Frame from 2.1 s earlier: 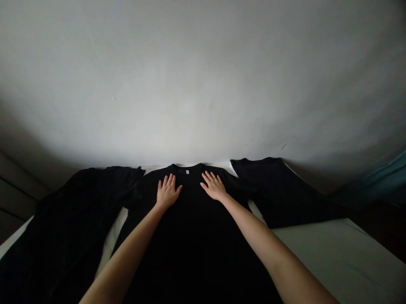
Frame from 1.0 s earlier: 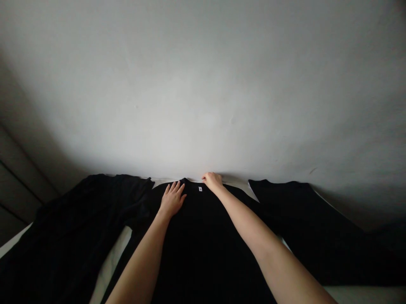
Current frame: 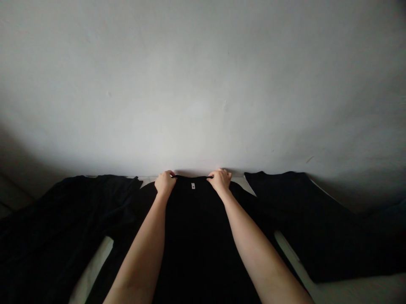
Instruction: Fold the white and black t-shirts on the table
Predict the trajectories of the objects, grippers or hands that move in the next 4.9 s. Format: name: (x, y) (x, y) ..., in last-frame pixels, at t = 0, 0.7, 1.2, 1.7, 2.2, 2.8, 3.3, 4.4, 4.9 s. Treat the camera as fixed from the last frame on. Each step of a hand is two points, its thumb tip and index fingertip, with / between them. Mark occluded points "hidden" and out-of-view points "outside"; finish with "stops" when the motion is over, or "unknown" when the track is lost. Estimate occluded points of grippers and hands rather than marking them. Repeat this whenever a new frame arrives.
black t-shirt with white neck label: (195, 258) (194, 257) (197, 259) (193, 259) (191, 260) (193, 258) (194, 260) (193, 266) (192, 267)
left hand: (176, 178)/(174, 177) (177, 178)/(181, 179) (200, 183)/(204, 178) (219, 190)/(219, 180) (221, 192)/(220, 181) (222, 193)/(223, 182) (221, 193)/(222, 182) (172, 207)/(168, 192) (166, 200)/(158, 189)
right hand: (209, 177)/(208, 176) (207, 177)/(208, 178) (216, 183)/(212, 179) (219, 188)/(218, 179) (233, 182)/(232, 182) (225, 176)/(223, 177) (220, 187)/(224, 179) (190, 183)/(188, 183) (173, 178)/(177, 178)

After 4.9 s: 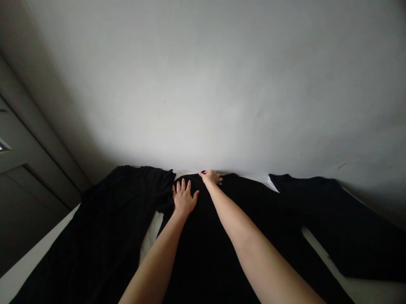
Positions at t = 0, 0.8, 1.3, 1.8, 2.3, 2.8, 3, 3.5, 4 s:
left hand: (198, 190)/(189, 181) (198, 190)/(194, 181) (197, 187)/(194, 177) (186, 187)/(183, 178) (197, 189)/(194, 180) (200, 196)/(198, 185) (200, 196)/(199, 185) (201, 195)/(200, 184) (224, 219)/(222, 205)
right hand: (201, 173)/(204, 173) (202, 172)/(203, 172) (200, 179)/(196, 178) (193, 183)/(195, 174) (198, 183)/(195, 175) (198, 182)/(195, 174) (203, 190)/(203, 179) (240, 193)/(242, 182) (229, 225)/(228, 209)

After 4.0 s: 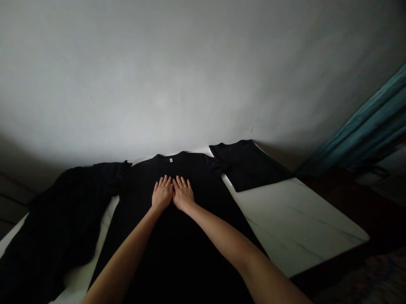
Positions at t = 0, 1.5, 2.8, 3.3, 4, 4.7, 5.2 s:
black t-shirt with white neck label: (176, 218) (176, 218) (180, 209) (178, 209) (176, 210) stops
left hand: (170, 187)/(170, 178) (167, 207)/(168, 193) (124, 186)/(118, 185) (108, 182)/(104, 180) (103, 181)/(106, 177) (135, 183)/(133, 176) (114, 201)/(109, 201)
right hand: (172, 189)/(174, 180) (171, 202)/(169, 190) (132, 179)/(135, 171) (128, 180)/(135, 171) (125, 182)/(131, 172) (139, 174)/(141, 168) (132, 176)/(133, 168)

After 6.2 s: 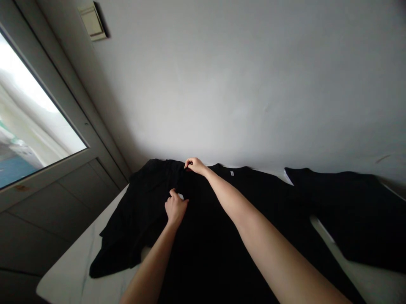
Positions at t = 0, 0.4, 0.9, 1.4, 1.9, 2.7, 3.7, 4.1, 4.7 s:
black t-shirt with white neck label: (231, 233) (238, 235) (238, 232) (236, 224) stops
left hand: (186, 200)/(176, 192) (194, 208)/(200, 201) (202, 178)/(211, 172) (204, 170)/(206, 170) (211, 168)/(211, 168) (218, 170)/(216, 170) (212, 165)/(215, 166) (216, 166)/(218, 165) (212, 167)/(215, 168)
right hand: (190, 167)/(185, 168) (216, 169)/(216, 170) (225, 178)/(226, 177) (224, 181)/(225, 183) (227, 182)/(227, 182) (223, 192)/(225, 188) (231, 189)/(236, 186) (235, 188)/(236, 181) (238, 188)/(233, 179)

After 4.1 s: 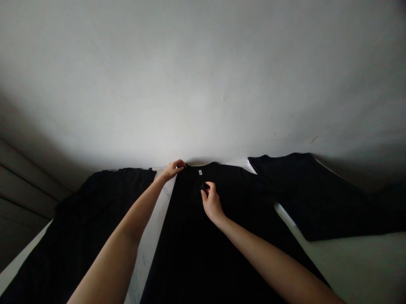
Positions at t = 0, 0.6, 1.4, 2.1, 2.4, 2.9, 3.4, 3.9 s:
black t-shirt with white neck label: (211, 233) (210, 234) (222, 269) (233, 285) (237, 285) (244, 298) (235, 278) (237, 278)
left hand: (182, 168)/(185, 167) (178, 170)/(182, 170) (181, 261)/(177, 249) outside outside outside (181, 237)/(194, 235) (189, 232)/(195, 233)
right hand: (203, 191)/(204, 183) (207, 190)/(201, 180) (186, 222)/(179, 217) (189, 247)/(183, 246) (180, 293)/(185, 266) outside outside outside

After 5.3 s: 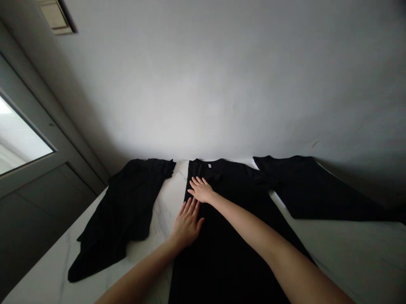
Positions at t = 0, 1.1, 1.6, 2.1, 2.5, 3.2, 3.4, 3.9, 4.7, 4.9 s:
black t-shirt with white neck label: (225, 224) (219, 214) (222, 212) (223, 214) (222, 214) stops
left hand: (203, 218)/(200, 202) (197, 171)/(198, 173) (199, 168)/(198, 163) (202, 170)/(201, 163) (203, 170)/(202, 163) (207, 170)/(202, 163) (207, 170)/(201, 163) (201, 169)/(200, 162) stops
right hand: (189, 188)/(189, 180) (213, 174)/(224, 175) (215, 175)/(211, 170) (218, 179)/(216, 173) (216, 193)/(214, 187) (211, 194)/(209, 198) (207, 191)/(208, 194) (205, 179)/(207, 171) (219, 177)/(220, 173) (203, 187)/(201, 178)

